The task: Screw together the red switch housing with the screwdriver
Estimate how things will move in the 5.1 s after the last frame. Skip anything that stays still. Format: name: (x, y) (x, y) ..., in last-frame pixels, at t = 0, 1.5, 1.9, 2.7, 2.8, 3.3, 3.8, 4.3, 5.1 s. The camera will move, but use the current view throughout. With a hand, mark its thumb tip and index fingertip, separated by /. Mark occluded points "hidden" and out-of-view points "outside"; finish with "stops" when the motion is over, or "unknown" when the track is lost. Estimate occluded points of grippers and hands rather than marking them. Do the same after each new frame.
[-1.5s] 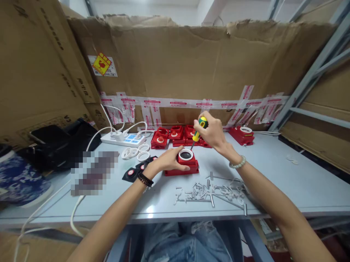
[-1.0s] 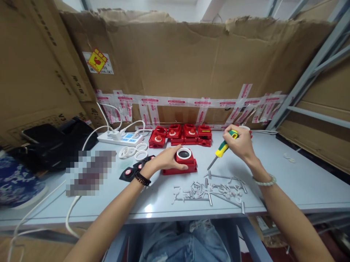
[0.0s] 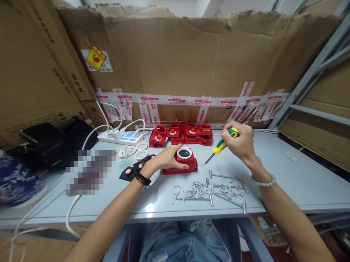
green and yellow screwdriver: (221, 145) (207, 146) (205, 146) (203, 139) (199, 141) (196, 140) (199, 142) (196, 143) (199, 141)
right hand: (222, 134)/(224, 136) (203, 139)/(204, 143) (201, 142)/(202, 145) (204, 128)/(203, 127) (199, 132)/(195, 129) (192, 126)/(189, 126) (192, 128)/(197, 130) (191, 126)/(192, 126) (192, 126)/(199, 127)

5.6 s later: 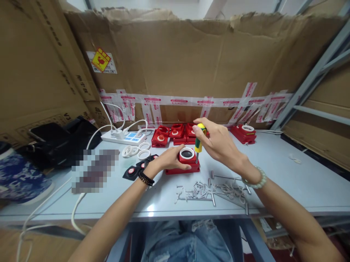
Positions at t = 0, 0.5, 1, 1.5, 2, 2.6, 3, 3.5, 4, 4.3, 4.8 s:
right hand: (194, 127)/(194, 125) (196, 133)/(189, 127) (196, 133)/(195, 130) (195, 132)/(202, 134) (193, 132)/(202, 131) (196, 131)/(208, 130) (197, 128)/(203, 133) (195, 135)/(199, 134) (194, 133)/(199, 133) (199, 135)/(191, 127) (195, 129)/(199, 131)

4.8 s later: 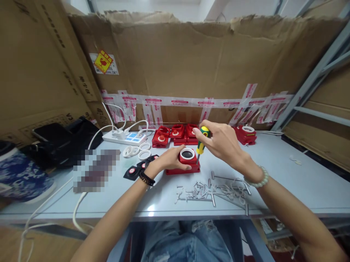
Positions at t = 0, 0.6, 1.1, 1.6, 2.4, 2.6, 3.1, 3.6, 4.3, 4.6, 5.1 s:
green and yellow screwdriver: (202, 144) (203, 143) (199, 143) (199, 143) (199, 142) (197, 147) (230, 146) (225, 148) (211, 149) (213, 149) (205, 158)
red switch housing with white ring: (184, 163) (184, 162) (184, 163) (184, 163) (184, 162) (183, 162) (182, 160) (182, 161) (184, 160) (185, 160) (185, 156)
left hand: (191, 169)/(188, 154) (191, 168)/(187, 154) (191, 168)/(187, 154) (190, 168)/(187, 154) (190, 168)/(189, 152) (190, 168)/(189, 153) (192, 160)/(186, 143) (183, 156)/(182, 151) (186, 168)/(186, 141) (183, 172)/(185, 140) (185, 160)/(184, 137)
right hand: (195, 130)/(199, 132) (193, 134)/(207, 134) (192, 131)/(201, 135) (198, 135)/(193, 128) (192, 130)/(194, 129) (187, 136)/(191, 137) (226, 123)/(230, 127) (219, 128)/(222, 131) (210, 139)/(208, 133) (210, 139)/(211, 134) (194, 162)/(194, 155)

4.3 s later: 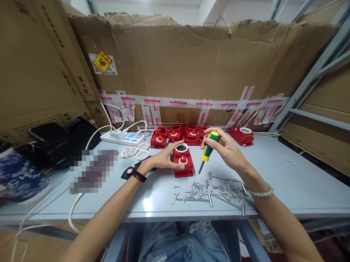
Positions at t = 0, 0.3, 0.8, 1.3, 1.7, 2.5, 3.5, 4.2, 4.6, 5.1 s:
green and yellow screwdriver: (208, 149) (210, 149) (203, 159) (198, 160) (204, 168) (201, 169) (205, 154) (213, 142) stops
left hand: (184, 168)/(185, 141) (182, 172)/(184, 140) (183, 160)/(182, 138) (184, 158)/(183, 139) (184, 169)/(185, 142) (183, 171)/(184, 142) stops
right hand: (208, 140)/(206, 134) (208, 139)/(209, 135) (192, 162)/(192, 155) (190, 159)/(189, 156) (191, 166)/(189, 165) (195, 169)/(191, 170) (201, 141)/(204, 144) (216, 127)/(217, 133) (214, 129)/(216, 136) (213, 130)/(216, 135)

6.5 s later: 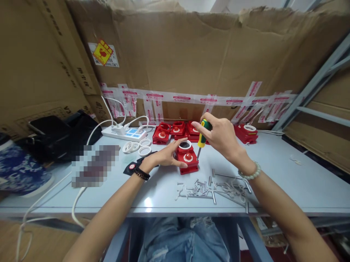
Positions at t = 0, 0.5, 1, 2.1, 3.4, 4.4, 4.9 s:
right hand: (195, 122)/(201, 125) (192, 127)/(202, 130) (197, 125)/(200, 122) (198, 131)/(200, 124) (200, 130)/(195, 126) stops

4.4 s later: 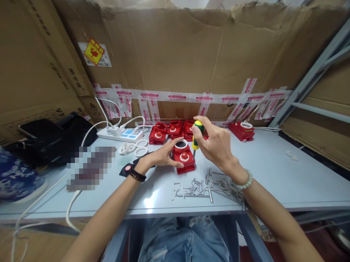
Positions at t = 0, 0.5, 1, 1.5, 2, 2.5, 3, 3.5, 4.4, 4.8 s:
green and yellow screwdriver: (196, 138) (199, 140) (196, 140) (198, 139) (200, 139) (199, 140) (200, 140) (198, 139) (201, 138) (205, 138)
right hand: (194, 127)/(194, 121) (196, 129)/(193, 120) (195, 130)/(189, 120) (196, 129)/(192, 118) (198, 126)/(197, 127) (190, 129)/(197, 130) (198, 135)/(192, 132) (192, 127)/(196, 130) (196, 125)/(202, 131) (203, 123)/(207, 127)

